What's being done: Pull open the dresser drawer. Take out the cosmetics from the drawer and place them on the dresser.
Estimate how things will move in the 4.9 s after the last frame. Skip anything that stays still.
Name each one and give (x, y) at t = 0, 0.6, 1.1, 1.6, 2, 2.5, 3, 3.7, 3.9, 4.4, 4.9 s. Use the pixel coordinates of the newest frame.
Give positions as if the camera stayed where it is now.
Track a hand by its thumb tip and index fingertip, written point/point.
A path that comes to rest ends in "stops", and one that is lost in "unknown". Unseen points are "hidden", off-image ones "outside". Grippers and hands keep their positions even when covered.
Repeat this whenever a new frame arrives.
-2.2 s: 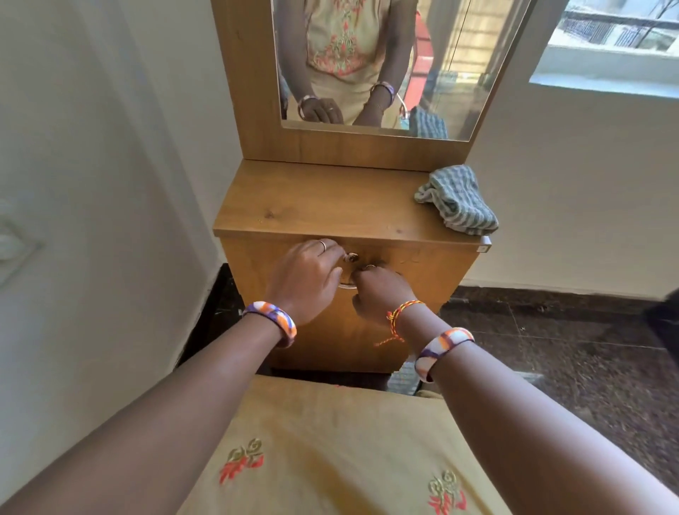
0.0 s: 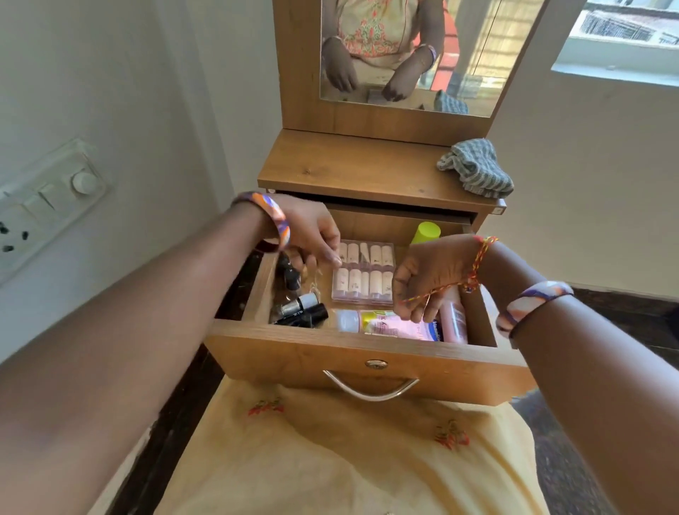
black lipstick tube: (306, 317) (306, 317) (324, 305) (344, 291) (388, 221) (386, 153) (344, 120) (342, 111) stops
small bottle with silver cap: (299, 304) (299, 304) (310, 294) (323, 282) (334, 273) (327, 143) (326, 122) (325, 117) stops
beige nail polish with black cap: hidden (292, 230) (292, 230) (292, 230) (292, 230) (292, 230) (292, 230) (292, 230) (292, 230) (299, 195) (307, 156)
green nail polish with black cap: hidden (307, 232) (307, 232) (307, 232) (307, 232) (307, 232) (307, 232) (307, 232) (307, 232) (318, 199) (331, 161)
left hand: (337, 267)/(332, 268) (299, 298)/(286, 294) (312, 277)/(313, 278) (312, 299)/(311, 293) (347, 256)/(329, 257) (330, 146)/(320, 147) (328, 130)/(320, 115) (323, 131)/(315, 121) (327, 174)/(323, 171) (288, 233)/(294, 226) (308, 115)/(315, 114)
right hand: (394, 295)/(391, 296) (331, 304)/(319, 295) (318, 319)/(317, 300) (361, 283)/(353, 277) (392, 205)/(391, 187) (379, 158)/(383, 133) (333, 142)/(348, 127) (338, 149)/(351, 140) (329, 164)/(338, 167) (305, 224)/(300, 216) (344, 128)/(337, 132)

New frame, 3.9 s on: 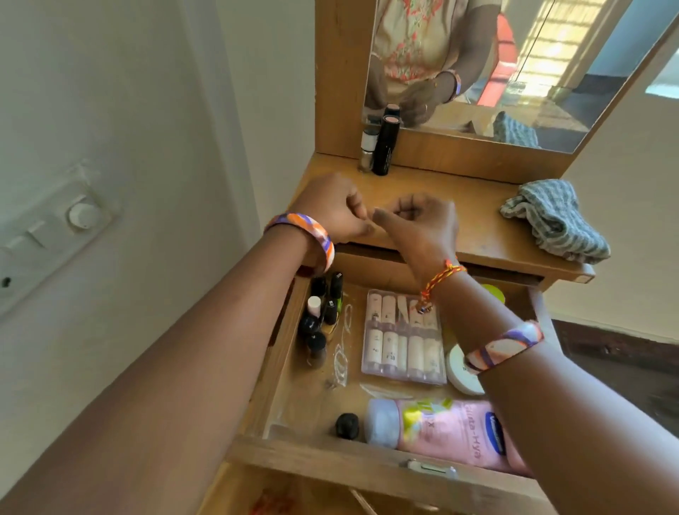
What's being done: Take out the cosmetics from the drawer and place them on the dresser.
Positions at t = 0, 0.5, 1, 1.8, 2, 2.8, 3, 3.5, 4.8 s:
beige nail polish with black cap: (318, 288) (331, 249) (346, 202) (363, 155) stops
green nail polish with black cap: (336, 291) (355, 254) (377, 211) (379, 158) stops
dark nail polish with white cap: (314, 309) (314, 309) (314, 309) (314, 309) (314, 309) (331, 304) (336, 302) (347, 299) (419, 152)
orange nail polish with black cap: (330, 319) (330, 319) (330, 319) (330, 319) (330, 319) (330, 319) (344, 329) (399, 249) (435, 156)
left hand: (367, 220)/(362, 215) (314, 286)/(322, 277) (352, 153)/(360, 150) (364, 178)/(352, 158) (365, 175)/(351, 157) (315, 297)/(318, 294) (323, 297)/(330, 297) (348, 271)/(354, 268) (420, 178)/(415, 163)
right hand: (371, 209)/(383, 214) (336, 278)/(330, 264) (396, 171)/(387, 174) (371, 180)/(380, 153) (372, 176)/(387, 160) (342, 317)/(339, 297) (353, 313)/(347, 300) (405, 223)/(400, 224) (426, 170)/(436, 163)

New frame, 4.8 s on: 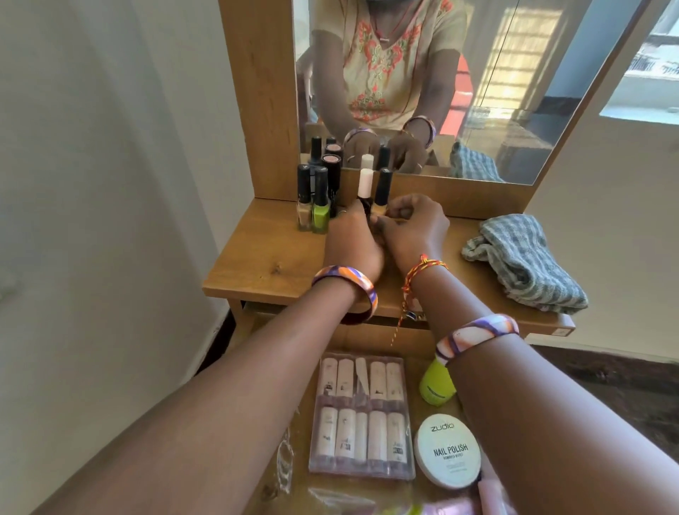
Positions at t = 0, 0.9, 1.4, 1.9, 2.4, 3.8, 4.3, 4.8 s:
orange nail polish with black cap: (381, 198) (382, 183) stops
nude nail polish with black cap: (242, 423) (242, 423) (270, 348) (302, 263) (367, 218) stops
pinkish-brown nail polish with black cap: (250, 452) (250, 452) (248, 450) (358, 292) (392, 239) (389, 218) stops
lime green bottle: (437, 382) (437, 382) (437, 382) (437, 382) (437, 382) (439, 365) (454, 331) (446, 224)
slim pink lip balm tube: (471, 411) (471, 411) (471, 411) (471, 411) hidden hidden (450, 382) (503, 256)
left hand: (370, 221)/(364, 204) (321, 349)/(329, 328) (237, 420)/(256, 407) (293, 239)/(311, 231) (359, 219)/(360, 193) (443, 381)/(425, 368) (475, 350)/(449, 313) (452, 239)/(422, 206)
right hand: (376, 212)/(387, 204) (356, 313)/(357, 283) (241, 469)/(256, 431) (356, 273)/(362, 291) (388, 236)/(397, 217) (489, 396)/(474, 381) (465, 382)/(459, 368) (504, 252)/(504, 237)

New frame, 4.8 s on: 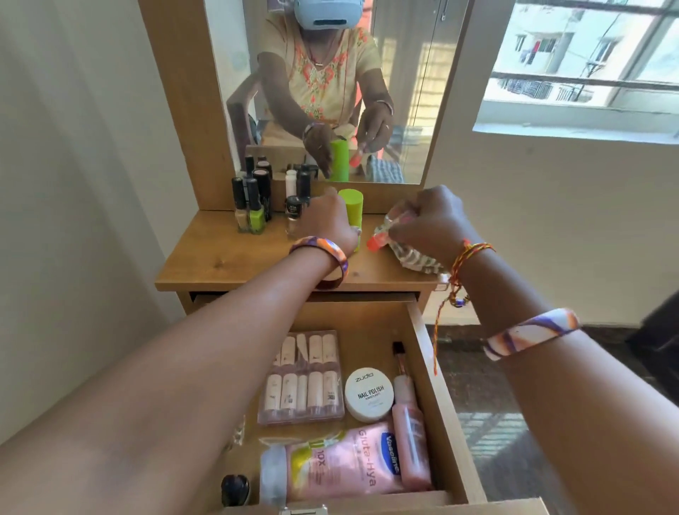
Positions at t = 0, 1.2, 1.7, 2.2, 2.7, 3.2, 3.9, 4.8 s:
lime green bottle: (350, 216) (345, 196) stops
slim pink lip balm tube: (386, 233) (363, 203) stops
round white jar: (368, 394) (368, 394) (367, 358) (366, 317) (217, 244) (213, 229) (219, 216) (214, 218)
pink bottle with pale cap: (410, 435) (410, 435) (410, 435) (418, 428) (298, 243) (264, 237) (268, 226) (270, 230)
left hand: (356, 226)/(332, 203) (366, 272)/(366, 267) unknown
right hand: (387, 230)/(388, 220) (376, 264)/(372, 261) unknown

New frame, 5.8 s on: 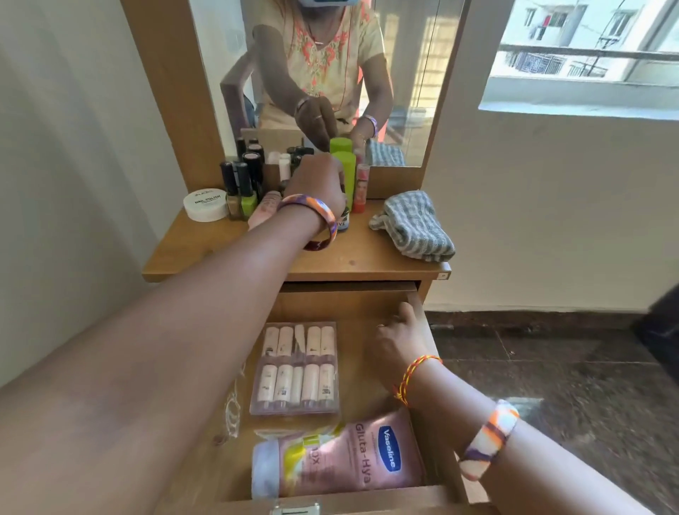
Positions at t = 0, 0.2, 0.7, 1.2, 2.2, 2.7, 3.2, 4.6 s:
small black dropper bottle: (344, 219) (344, 217) (337, 203) stops
small peach lip gloss with black cap: hidden hidden hidden hidden (354, 222) (355, 203) stops
clear plastic case of lipsticks: (296, 367) (296, 367) (296, 367) (296, 367) (296, 367) (296, 367) (296, 367) (274, 357)
left hand: (336, 188)/(339, 184) (339, 186)/(340, 176) (353, 301)/(356, 294) (340, 375)/(337, 364) (323, 235)/(325, 222) (332, 224)/(334, 198) (322, 238)/(331, 223) (243, 361)/(242, 362)

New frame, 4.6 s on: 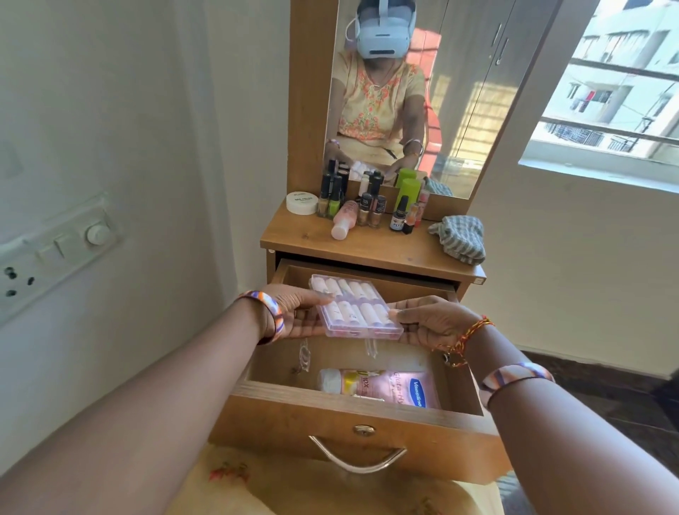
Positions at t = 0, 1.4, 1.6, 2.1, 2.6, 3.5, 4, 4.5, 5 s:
clear plastic case of lipsticks: (354, 307) (298, 224) stops
pink Vaseline lotion tube: (379, 388) (379, 388) (379, 388) (379, 388) (389, 276) (379, 226) (385, 229) (388, 227) (398, 228)
left hand: (331, 307)/(330, 309) (304, 225)/(283, 238) (299, 220)/(274, 243) (359, 388)/(346, 373) (366, 283)/(373, 254) (364, 223)/(368, 193) (365, 223)/(373, 197) (372, 219)/(377, 193) (392, 259)/(390, 226)
right hand: (389, 316)/(380, 316) (352, 269)/(352, 270) (355, 289)/(357, 287) (401, 401)/(386, 382) (422, 290)/(405, 275) (419, 256)/(399, 217) (417, 261)/(401, 216) (413, 256)/(404, 214) (437, 239)/(443, 198)

